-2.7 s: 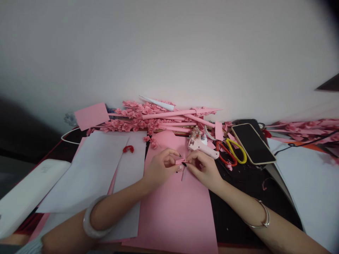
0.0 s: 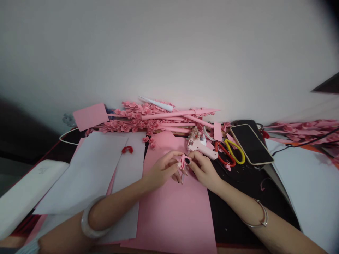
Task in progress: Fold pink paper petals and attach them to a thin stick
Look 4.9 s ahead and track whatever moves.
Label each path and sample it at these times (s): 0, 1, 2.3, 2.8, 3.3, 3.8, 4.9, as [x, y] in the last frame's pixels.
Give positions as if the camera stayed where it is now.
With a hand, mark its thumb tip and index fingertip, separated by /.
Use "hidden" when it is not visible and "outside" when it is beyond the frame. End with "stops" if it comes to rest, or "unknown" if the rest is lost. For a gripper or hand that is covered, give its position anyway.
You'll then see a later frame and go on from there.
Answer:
small folded pink paper petal: [183, 162] [182, 162] [179, 168] [180, 170] [178, 172] [178, 173] [183, 162]
left hand: [183, 164]/[185, 158] [183, 164]/[182, 171] [184, 171]/[178, 162] [185, 177]/[181, 166] [183, 177]/[183, 163] [184, 179]/[187, 158] [181, 165]/[182, 170]
right hand: [188, 160]/[188, 165] [185, 166]/[188, 174] [184, 167]/[189, 174] [185, 170]/[192, 176] [182, 172]/[191, 178] [182, 170]/[190, 179] [188, 160]/[188, 158]

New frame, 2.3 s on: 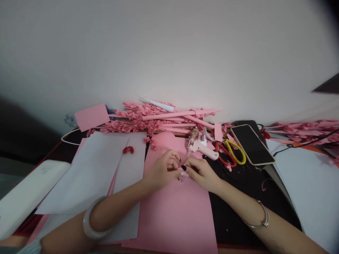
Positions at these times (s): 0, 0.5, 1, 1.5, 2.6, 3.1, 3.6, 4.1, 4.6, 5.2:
small folded pink paper petal: [180, 169] [181, 171] [179, 172] [179, 173] [184, 163] [183, 167] [185, 169] [183, 166] [186, 167] [185, 170]
left hand: [185, 172]/[178, 162] [186, 177]/[182, 166] [183, 178]/[184, 164] [185, 179]/[188, 159] [182, 166]/[183, 170] [183, 165]/[184, 171] [183, 169]/[184, 175] [183, 162]/[187, 164] [185, 164]/[187, 168] [186, 172]/[185, 172]
right hand: [184, 167]/[190, 174] [186, 170]/[192, 176] [183, 172]/[192, 178] [183, 170]/[190, 179] [189, 160]/[188, 159] [188, 162]/[181, 161] [184, 165]/[184, 166] [191, 161]/[180, 162] [194, 161]/[183, 164] [184, 164]/[189, 174]

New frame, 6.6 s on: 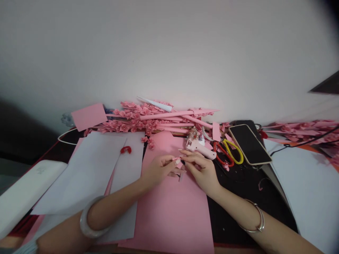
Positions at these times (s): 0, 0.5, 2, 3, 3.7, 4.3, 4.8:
small folded pink paper petal: [179, 163] [175, 160] [180, 164] [182, 166] [181, 167] [181, 177] [178, 167]
left hand: [182, 160]/[183, 164] [177, 156]/[177, 162] [183, 166]/[183, 170] [185, 171]/[183, 176] [185, 170]/[183, 178] [186, 181]/[184, 183] [178, 171]/[174, 178]
right hand: [186, 161]/[179, 159] [184, 164]/[175, 154] [188, 157]/[183, 162] [189, 159]/[180, 169] [189, 160]/[183, 166] [180, 171]/[189, 179] [184, 169]/[190, 177]

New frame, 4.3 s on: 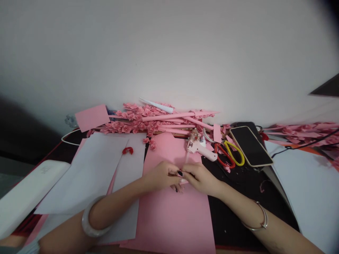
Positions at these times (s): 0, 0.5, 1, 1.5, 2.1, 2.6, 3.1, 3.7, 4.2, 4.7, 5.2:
small folded pink paper petal: [182, 178] [179, 168] [182, 173] [184, 162] [180, 162] [180, 164] [178, 163] [179, 165] [183, 169] [182, 172] [183, 169]
left hand: [187, 182]/[185, 184] [180, 172]/[175, 179] [179, 180]/[176, 179] [181, 169]/[179, 169] [180, 161]/[184, 163] [181, 161]/[183, 165] [179, 158]/[180, 166] [184, 168]/[184, 171] [188, 173]/[184, 179] [189, 176]/[185, 184] [187, 170]/[183, 179]
right hand: [181, 172]/[190, 181] [185, 170]/[191, 178] [181, 177]/[189, 180] [188, 164]/[190, 173] [187, 162]/[187, 167] [189, 163]/[180, 159] [187, 170]/[177, 160] [186, 165]/[183, 164] [186, 162]/[186, 168] [181, 168]/[182, 169] [188, 163]/[178, 167]

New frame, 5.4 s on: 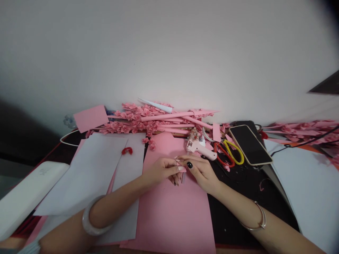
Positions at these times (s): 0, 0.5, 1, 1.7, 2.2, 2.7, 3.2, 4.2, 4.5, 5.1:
left hand: [186, 169]/[181, 178] [187, 169]/[183, 178] [187, 170]/[183, 178] [183, 165]/[183, 173] [179, 161]/[179, 168] [182, 164]/[183, 170] [185, 172]/[184, 178] [179, 163]/[177, 162] [180, 162]/[177, 163] [179, 160]/[181, 162]
right hand: [189, 164]/[177, 165] [185, 162]/[186, 167] [185, 160]/[189, 171] [182, 161]/[183, 166] [188, 163]/[177, 161] [188, 162]/[179, 164] [184, 165]/[190, 174] [185, 162]/[183, 161] [184, 163]/[183, 162] [187, 161]/[185, 162]

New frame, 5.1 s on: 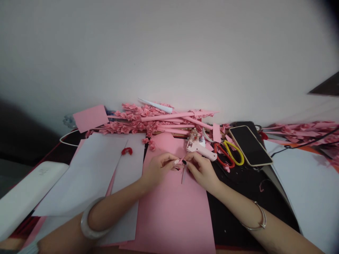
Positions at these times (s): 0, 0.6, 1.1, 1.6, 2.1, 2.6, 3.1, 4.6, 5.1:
left hand: [179, 161]/[181, 162] [180, 165]/[177, 169] [178, 163]/[174, 163] [176, 166]/[176, 164] [179, 165]/[180, 166] [179, 165]/[178, 168] [181, 170]/[179, 170] [180, 169]/[177, 170] [181, 172]/[178, 172]
right hand: [187, 162]/[185, 163] [184, 164]/[185, 168] [185, 164]/[182, 166] [185, 166]/[186, 172] [186, 164]/[184, 169] [185, 163]/[192, 171] [184, 163]/[188, 171] [183, 168]/[188, 176] [186, 169]/[190, 176]

